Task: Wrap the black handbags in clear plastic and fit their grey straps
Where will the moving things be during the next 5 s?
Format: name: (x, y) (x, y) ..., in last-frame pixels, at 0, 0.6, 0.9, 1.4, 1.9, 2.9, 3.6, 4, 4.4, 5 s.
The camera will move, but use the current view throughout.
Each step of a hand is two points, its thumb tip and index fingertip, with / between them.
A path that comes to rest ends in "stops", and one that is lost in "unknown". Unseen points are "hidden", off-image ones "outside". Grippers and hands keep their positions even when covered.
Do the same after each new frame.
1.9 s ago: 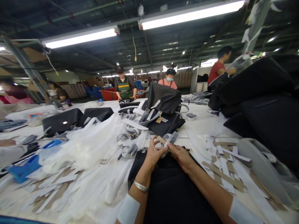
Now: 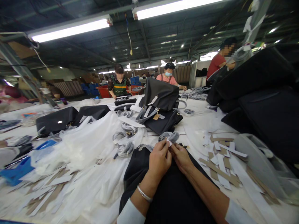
left hand: (167, 150)/(173, 141) (164, 144)/(164, 141) (164, 144)/(161, 141) (164, 145)/(163, 142) stops
right hand: (169, 143)/(168, 144) (165, 143)/(162, 142) (218, 148)/(215, 146) (285, 164)/(291, 176) unknown

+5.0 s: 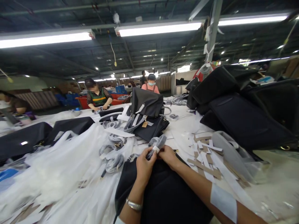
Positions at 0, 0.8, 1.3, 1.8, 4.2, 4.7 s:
black handbag with gold clasp: (166, 194) (166, 194) (163, 181) (164, 183) (154, 159) (154, 159)
coiled grey strap: (156, 145) (154, 140) (147, 139) stops
white and brown paper band: (156, 149) (153, 142) (147, 132) stops
black handbag with brown tag: (152, 128) (152, 128) (152, 128) (152, 128) (185, 119) (189, 121)
left hand: (154, 151)/(154, 148) (155, 146)/(151, 137) (144, 133)/(144, 132) (141, 136)/(144, 131) (146, 111)/(144, 111) unknown
right hand: (154, 152)/(154, 149) (162, 144)/(159, 145) (170, 187)/(172, 191) unknown

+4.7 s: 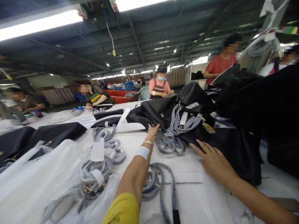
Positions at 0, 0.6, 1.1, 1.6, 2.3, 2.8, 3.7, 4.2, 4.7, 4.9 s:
coiled grey strap: (150, 183) (150, 183) (150, 183) (149, 181) (158, 166) (160, 165) (158, 170) stops
white and brown paper band: (144, 173) (144, 173) (144, 173) (150, 165) (157, 158) (160, 157) hidden hidden hidden (159, 159)
black handbag with brown tag: (227, 146) (241, 142) (241, 144) (241, 144) (241, 144) (241, 144) (241, 144) hidden hidden hidden
right hand: (204, 156)/(192, 143) (218, 158)/(211, 148) outside outside (168, 165)/(167, 154) (175, 162)/(172, 151) unknown

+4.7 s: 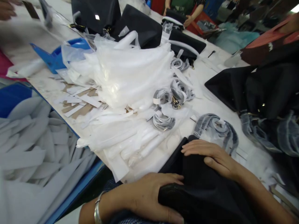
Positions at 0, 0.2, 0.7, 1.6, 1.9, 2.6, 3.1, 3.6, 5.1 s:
black handbag with gold clasp: (208, 193) (199, 194) (203, 200) (202, 191) (202, 188) (209, 184) (206, 192) (199, 190) (205, 204)
left hand: outside/(189, 187) (176, 178)/(191, 185) (217, 161)/(206, 169) (184, 133)/(195, 139) (178, 137)/(186, 145) (186, 193)/(185, 187) (186, 189)/(184, 163) (191, 141)/(189, 155) outside/(197, 192)
right hand: (204, 162)/(191, 161) (217, 171)/(211, 176) (240, 206)/(216, 192) (193, 160)/(185, 151) (194, 157)/(191, 153) (195, 157)/(189, 144) (209, 165)/(199, 147) (199, 188)/(186, 165) unknown

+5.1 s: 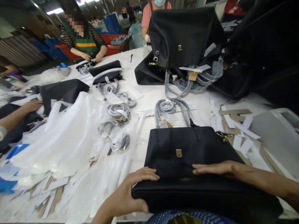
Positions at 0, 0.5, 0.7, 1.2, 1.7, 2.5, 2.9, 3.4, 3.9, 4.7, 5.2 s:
black handbag with gold clasp: (196, 168) (194, 167) (191, 166) (183, 167) (169, 163) (181, 152) (183, 161) (188, 172) (190, 176) (206, 175) (213, 169)
left hand: (151, 220)/(157, 179) (149, 188)/(151, 176) (145, 201)/(146, 172) (147, 210)/(148, 187) (123, 180)/(140, 174) (155, 132)/(154, 137) (152, 132)/(151, 134) (153, 142)/(149, 133) (158, 158)/(163, 148) (167, 173)/(184, 172) (226, 164)/(233, 156)

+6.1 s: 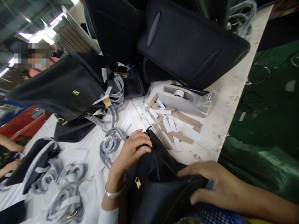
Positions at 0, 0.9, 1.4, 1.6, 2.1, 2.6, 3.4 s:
black handbag with gold clasp: (159, 184) (156, 177) (153, 177) (153, 176) (152, 177) (144, 178) (152, 183)
left hand: (154, 153)/(154, 146) (133, 132)/(133, 125) (130, 134)/(135, 132) (140, 138)/(141, 130) (137, 136)/(137, 130) (150, 145)/(150, 151) (151, 131)/(144, 139)
right hand: (190, 206)/(178, 180) (162, 157)/(153, 142) (160, 163)/(149, 152) (162, 166)/(147, 151) (161, 171)/(144, 154) (166, 174)/(144, 156) (186, 180)/(174, 161)

